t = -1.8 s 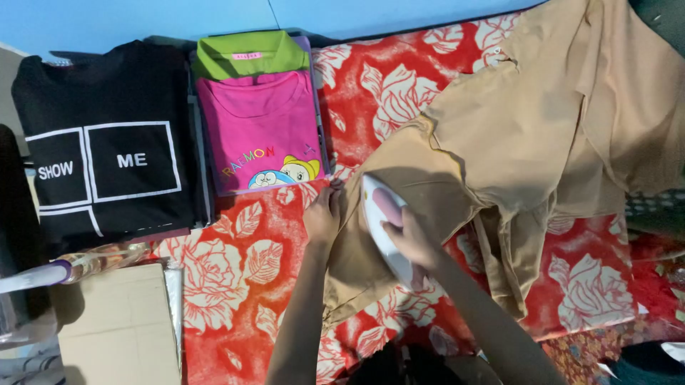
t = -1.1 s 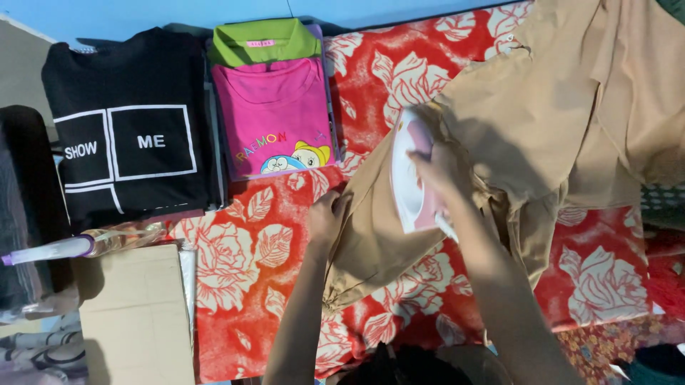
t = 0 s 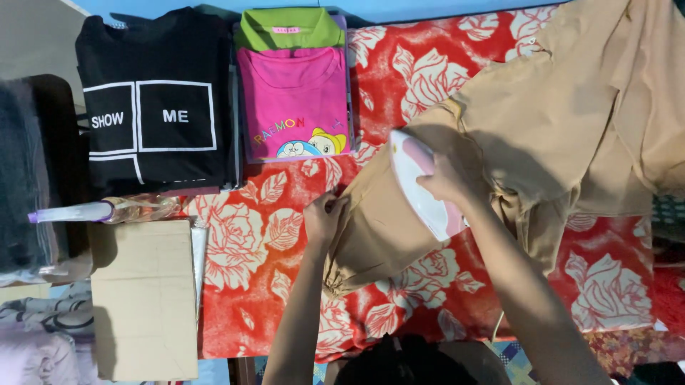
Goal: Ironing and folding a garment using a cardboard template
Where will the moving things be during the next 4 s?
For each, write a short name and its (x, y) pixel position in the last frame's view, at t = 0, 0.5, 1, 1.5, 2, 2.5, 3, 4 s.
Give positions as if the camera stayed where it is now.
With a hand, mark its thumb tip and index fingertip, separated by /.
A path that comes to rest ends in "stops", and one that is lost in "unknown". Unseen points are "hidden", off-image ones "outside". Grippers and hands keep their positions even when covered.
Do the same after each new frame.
white and pink clothes iron: (426, 187) (418, 188) (400, 191) (396, 184) (392, 180) (383, 195) (386, 192) (366, 193)
tan long-sleeved blouse: (537, 126) (531, 132) (535, 128) (531, 136) (537, 139) (539, 141) (543, 139) (539, 132)
left hand: (348, 201)/(338, 202) (339, 199)/(335, 201) (334, 206)/(331, 207) (326, 239)/(319, 236) (311, 271)/(301, 279) (317, 268)/(327, 272) (313, 277)/(313, 275) (313, 271)/(318, 274)
right hand: (422, 180)/(434, 171) (411, 188)/(398, 185) (390, 199)/(384, 202) (384, 187)/(380, 189) (384, 183)/(374, 183) (380, 204)/(366, 203) (372, 195)/(364, 197) (349, 195)/(343, 198)

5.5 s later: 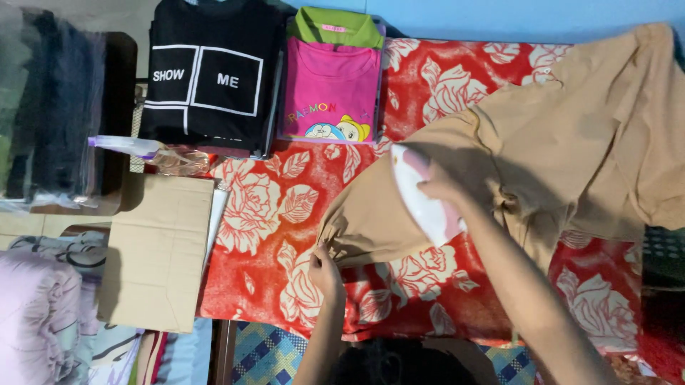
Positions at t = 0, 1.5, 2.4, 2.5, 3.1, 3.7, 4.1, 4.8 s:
white and pink clothes iron: (426, 195) (432, 200) (394, 222) (387, 224) (431, 216) (438, 256) (668, 332) (667, 334)
tan long-sleeved blouse: (546, 148) (549, 145) (557, 147) (554, 142) (546, 138) (560, 137) (570, 154) (592, 170)
left hand: (321, 238)/(320, 244) (323, 241)/(327, 247) (324, 243)/(318, 246) (325, 242)/(317, 247) (333, 242)/(310, 242) (350, 211)/(336, 206) (378, 190)/(364, 185) (337, 191)/(341, 184)
right hand: (423, 182)/(429, 169) (428, 200)/(426, 186) (392, 232)/(382, 229) (381, 233)/(371, 230) (428, 222)/(422, 214) (432, 254)/(439, 241) (655, 335)/(671, 347) (529, 290)/(556, 282)

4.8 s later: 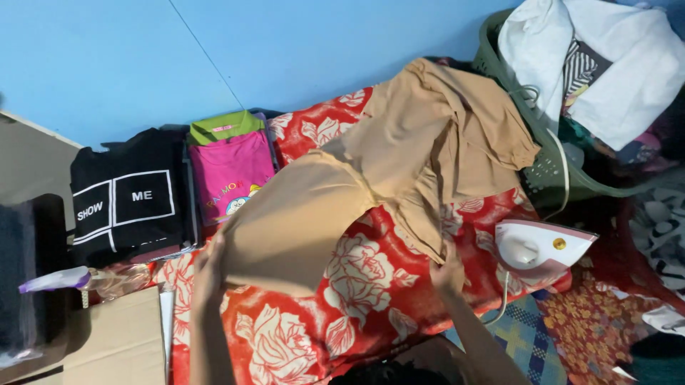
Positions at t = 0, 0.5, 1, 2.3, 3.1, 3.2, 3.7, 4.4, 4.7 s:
tan long-sleeved blouse: (396, 150) (345, 265) (333, 251) (318, 210) (302, 230) (301, 229) (315, 243) (310, 241) (310, 241)
left hand: (216, 242)/(227, 239) (220, 369)/(211, 356) (282, 281)/(253, 284) unknown
right hand: (431, 260)/(443, 242) (450, 243)/(454, 234) (390, 150)/(378, 131) (240, 44)/(237, 35) (428, 252)/(446, 267) (428, 287)/(447, 293) (456, 292)/(465, 289) (389, 175)/(400, 161) (395, 204)/(407, 185)

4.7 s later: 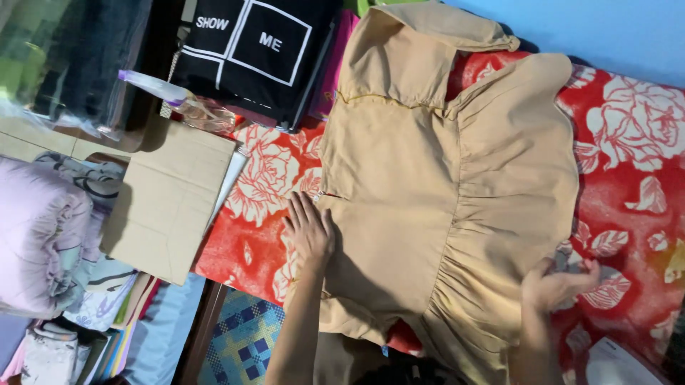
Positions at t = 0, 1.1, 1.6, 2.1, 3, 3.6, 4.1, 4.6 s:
tan long-sleeved blouse: (417, 205) (424, 222) (421, 224) (417, 224) (421, 222) (416, 222) (414, 222) (424, 226)
left hand: (326, 210)/(297, 195) (327, 214)/(325, 209) (327, 215)/(325, 211) (327, 215)/(325, 212) (322, 211)/(324, 207) (321, 210)/(323, 208) (323, 209)/(325, 202) (233, 243)/(194, 221)
right hand: (551, 259)/(594, 262) (329, 216)/(328, 213) (329, 214)/(327, 214) (329, 215)/(324, 212) (337, 215)/(336, 209) (335, 210)/(338, 204) (331, 207)/(333, 203) (285, 271)/(279, 245)

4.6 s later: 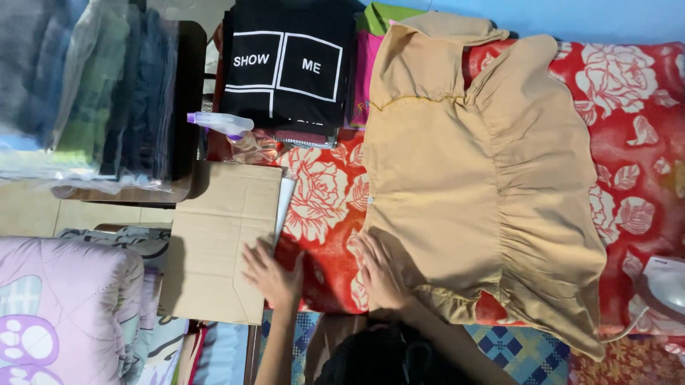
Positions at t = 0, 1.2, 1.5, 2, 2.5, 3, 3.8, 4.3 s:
brown cardboard template: (221, 242) (390, 229) (473, 198) (443, 189) (439, 190) (441, 191) stops
left hand: (302, 251)/(262, 238) (366, 312)/(370, 298) (404, 256)/(395, 236) (364, 229)/(360, 225) (366, 234)/(360, 227) (359, 232)/(355, 228) (368, 239)/(359, 234) (360, 235)/(357, 237)
right hand: (363, 263)/(355, 237) (476, 213)/(469, 197) (545, 219)/(562, 180) (506, 207)/(526, 175) (501, 207)/(519, 182) (502, 209)/(520, 185) stops

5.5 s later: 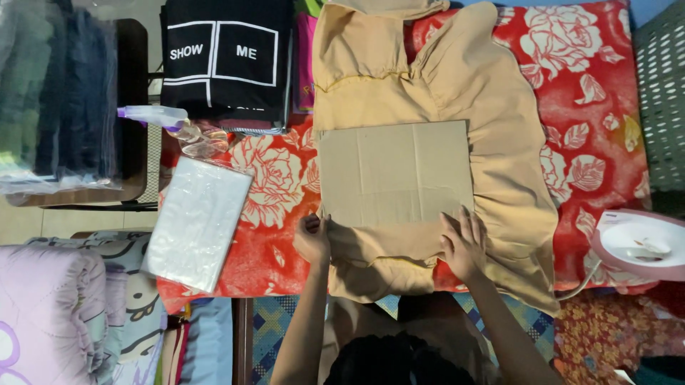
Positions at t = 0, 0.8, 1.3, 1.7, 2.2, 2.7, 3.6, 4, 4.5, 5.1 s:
tan long-sleeved blouse: (417, 171) (417, 171) (411, 181) (402, 177) (416, 140) (415, 138) (415, 146) (423, 141) stops
left hand: (326, 217)/(315, 219) (326, 248)/(303, 257) (350, 307)/(324, 297) (346, 351)/(328, 345) (356, 162)/(327, 141) (331, 208)/(320, 214) (446, 206)/(432, 173) (450, 207)/(438, 174) (488, 237)/(495, 206) (466, 209)/(470, 183)
right hand: (441, 235)/(441, 215) (469, 267)/(469, 242) (558, 310)/(548, 289) (554, 250)/(557, 235) (531, 163)/(542, 158) (526, 167)/(533, 165) (530, 165)/(531, 155) (551, 185)/(548, 184) (530, 187)/(528, 179) (518, 199)/(526, 190)

